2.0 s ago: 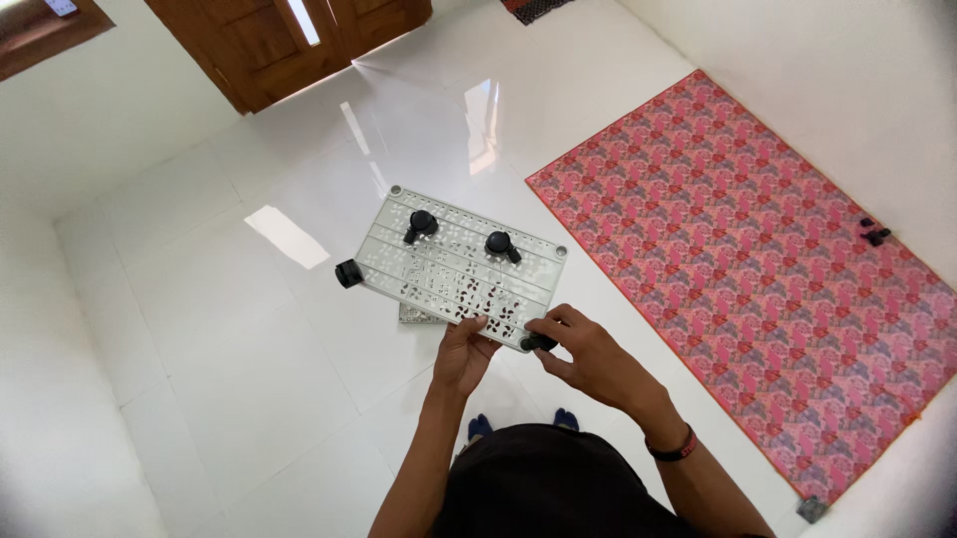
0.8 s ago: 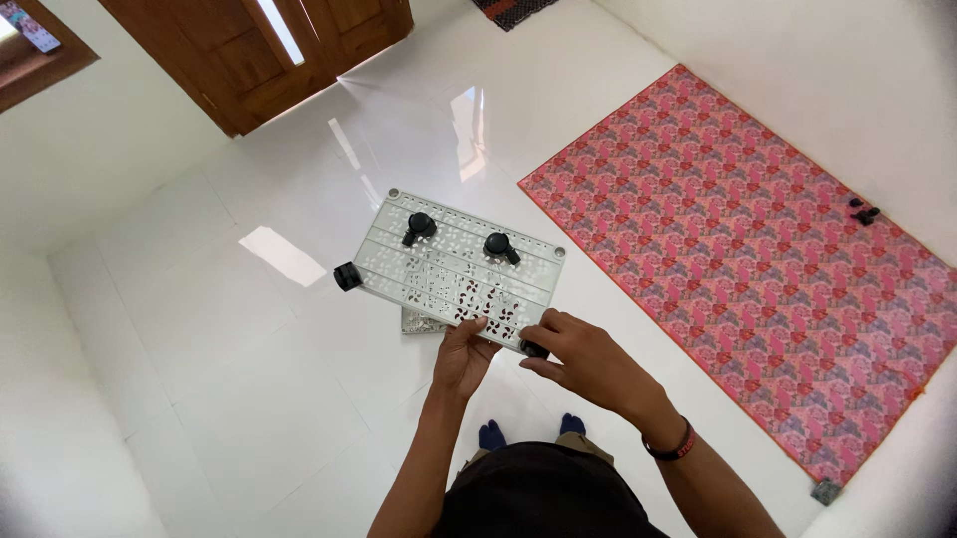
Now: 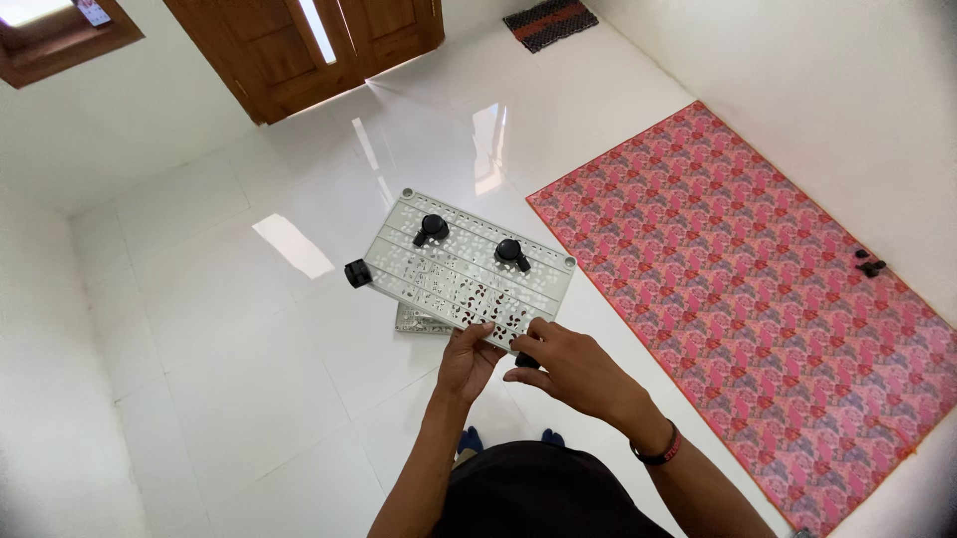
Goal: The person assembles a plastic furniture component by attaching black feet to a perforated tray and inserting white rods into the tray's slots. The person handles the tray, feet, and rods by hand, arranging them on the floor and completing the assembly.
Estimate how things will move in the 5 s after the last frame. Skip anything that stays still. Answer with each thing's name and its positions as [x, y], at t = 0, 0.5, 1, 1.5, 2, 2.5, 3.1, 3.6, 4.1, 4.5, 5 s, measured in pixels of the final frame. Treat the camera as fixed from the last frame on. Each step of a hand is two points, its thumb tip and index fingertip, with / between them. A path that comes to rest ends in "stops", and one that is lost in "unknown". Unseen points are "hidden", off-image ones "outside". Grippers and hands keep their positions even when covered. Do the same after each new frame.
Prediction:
right hand: [508, 379]/[513, 352] [514, 374]/[519, 346] [527, 373]/[506, 356] [523, 379]/[505, 355] [522, 377]/[534, 350] [521, 383]/[525, 356] [521, 387]/[517, 358] [520, 380]/[506, 366] [525, 384]/[506, 363] [526, 376]/[530, 349] [521, 383]/[534, 357]

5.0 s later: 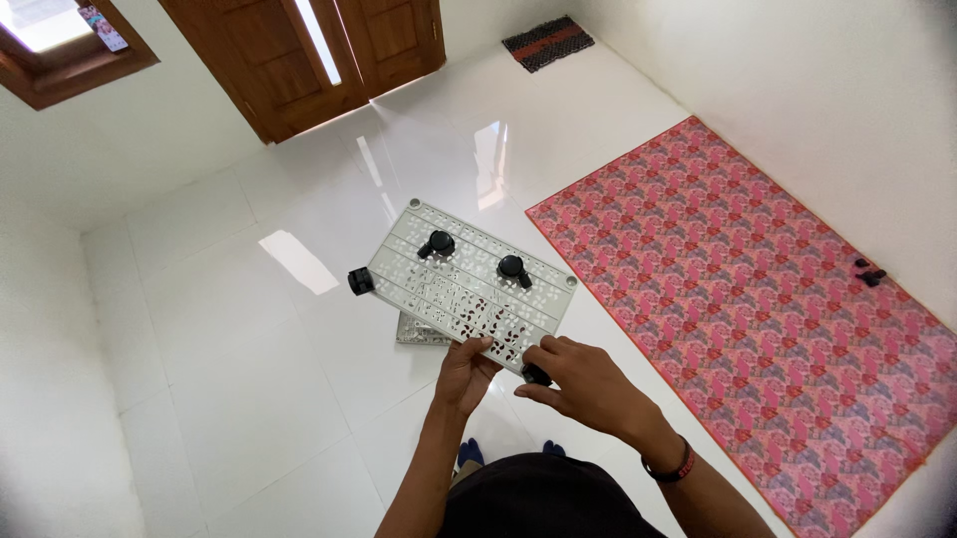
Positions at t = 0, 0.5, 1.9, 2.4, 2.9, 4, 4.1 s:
right hand: [520, 395]/[534, 369] [519, 398]/[516, 375] [521, 391]/[538, 360] [514, 396]/[535, 370] [523, 405]/[515, 381] [517, 392]/[504, 371] [520, 391]/[516, 367]

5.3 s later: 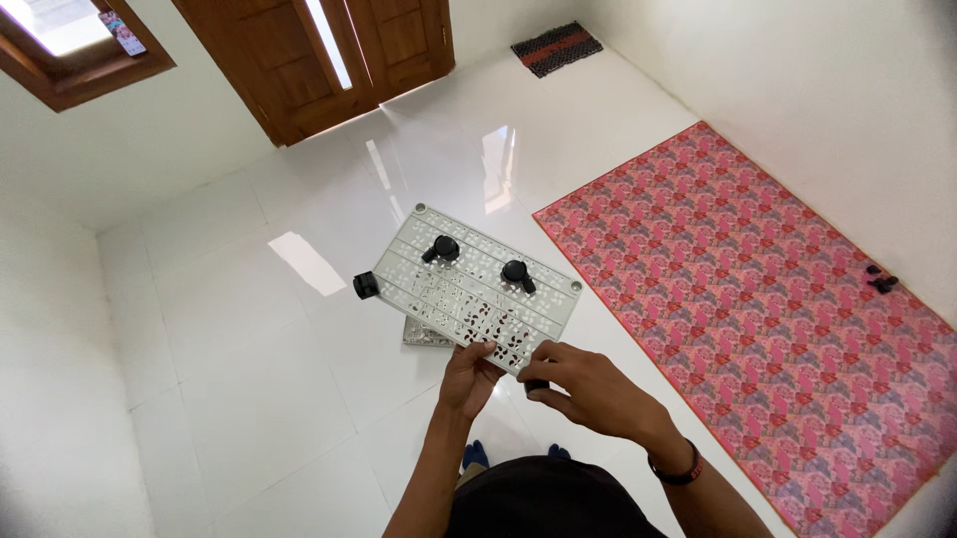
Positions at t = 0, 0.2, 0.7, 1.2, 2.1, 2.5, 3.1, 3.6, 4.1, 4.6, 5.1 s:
black caster wheel: [535, 384] [533, 378] [526, 374] [527, 366] [540, 382] [535, 386] [527, 378] [535, 370] [541, 377] [536, 382] [527, 375]
right hand: [530, 399]/[522, 380] [518, 389]/[530, 373] [517, 395]/[519, 369] [526, 393]/[509, 377] [518, 407]/[532, 373] [526, 406]/[521, 380] [517, 399]/[518, 371] [525, 390]/[519, 371] [532, 394]/[521, 372] [527, 413]/[518, 371] [510, 401]/[526, 363]

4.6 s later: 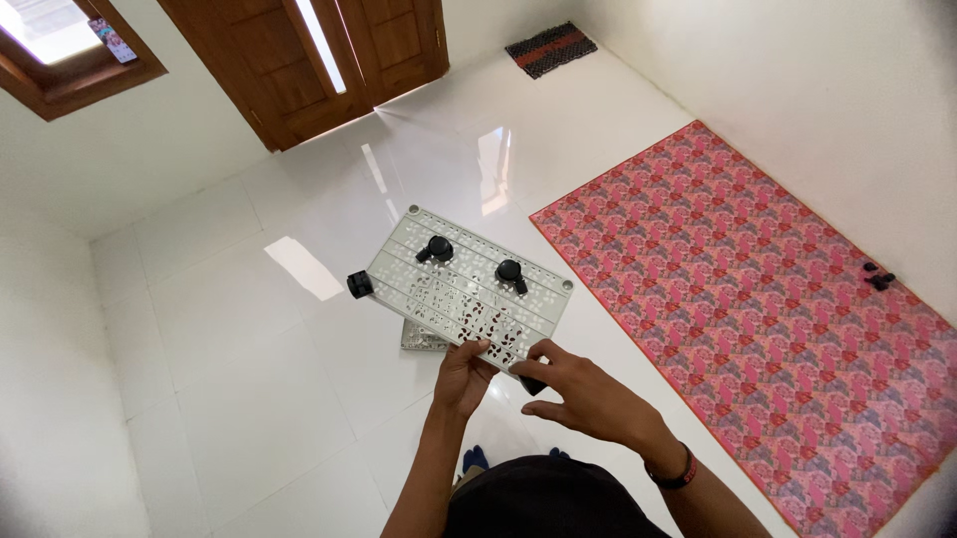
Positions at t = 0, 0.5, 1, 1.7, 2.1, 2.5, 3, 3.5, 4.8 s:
white perforated plastic tray: [467, 291] [472, 291] [474, 292] [472, 286] [469, 286] [473, 284] [476, 285] [471, 280] [485, 282]
black caster wheel: [532, 383] [523, 376] [526, 366] [533, 372] [532, 373] [527, 373] [526, 364] [529, 364] [522, 361]
left hand: [483, 343]/[484, 325] [486, 343]/[488, 324] [487, 343]/[490, 325] [486, 338]/[488, 323] [484, 338]/[486, 321] [487, 338]/[489, 321] [490, 339]/[491, 325] [484, 331]/[487, 320] [502, 350]/[501, 324]
right hand: [523, 414]/[515, 373] [507, 403]/[522, 364] [514, 384]/[519, 357] [511, 385]/[530, 365] [524, 392]/[520, 364] [509, 379]/[537, 370] [509, 377]/[526, 357] [526, 382]/[517, 357] [516, 385]/[518, 363]

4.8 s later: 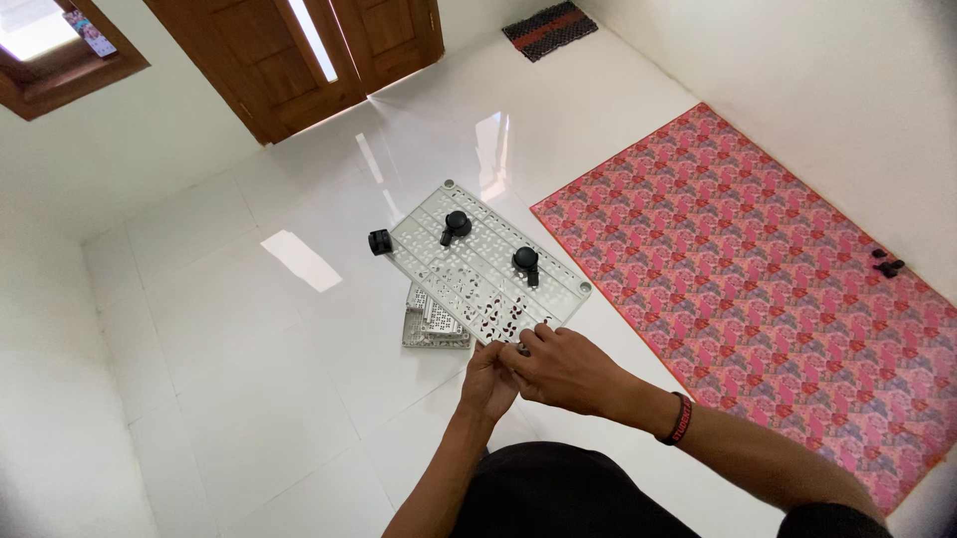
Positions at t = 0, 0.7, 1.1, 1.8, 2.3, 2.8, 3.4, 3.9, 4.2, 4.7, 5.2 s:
white perforated plastic tray: [486, 273] [486, 277] [482, 276] [475, 261] [520, 281] [530, 268] stops
black caster wheel: [525, 353] hidden hidden [517, 360] [482, 388] [439, 327] [442, 288] [431, 288] [432, 286] stops
black caster wheel: [526, 262] [527, 264] [525, 263] [519, 256] [554, 301] [543, 298] [543, 293] [531, 293] [531, 304] [521, 342] [519, 346]
left hand: [504, 342]/[502, 316] [513, 342]/[515, 343] [512, 338]/[511, 354] [505, 331]/[504, 308] [491, 361]/[509, 325] [414, 328]/[485, 324] [508, 331]/[499, 300] [496, 335]/[490, 304] [495, 334]/[488, 301] [495, 327]/[489, 302] [496, 327]/[493, 305]
right hand: [519, 377]/[521, 356] [524, 379]/[530, 364] [520, 378]/[520, 355] [524, 334]/[546, 325] [564, 268]/[542, 273] [564, 279]/[551, 263] [569, 289]/[556, 272] [546, 317]/[550, 274] [538, 320]/[521, 293] [526, 363]/[505, 328] [521, 368]/[492, 335]

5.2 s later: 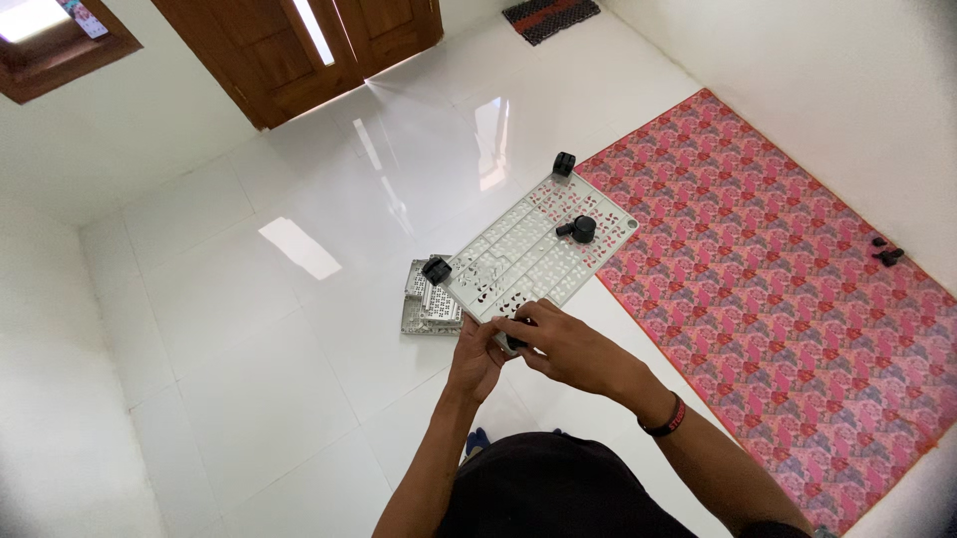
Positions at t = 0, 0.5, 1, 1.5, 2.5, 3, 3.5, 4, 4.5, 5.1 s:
black caster wheel: [519, 336] [517, 338] [522, 347] [504, 344] [518, 353] [509, 354] [503, 354] [506, 342] [509, 347] [512, 354]
right hand: [521, 359]/[492, 325] [516, 355]/[502, 327] [522, 376]/[498, 353] [509, 373]/[487, 352] [502, 374]/[502, 338] [494, 373]/[491, 336] [502, 372]/[487, 350] [502, 364]/[495, 350] [502, 375]/[495, 333] [507, 373]/[504, 335]

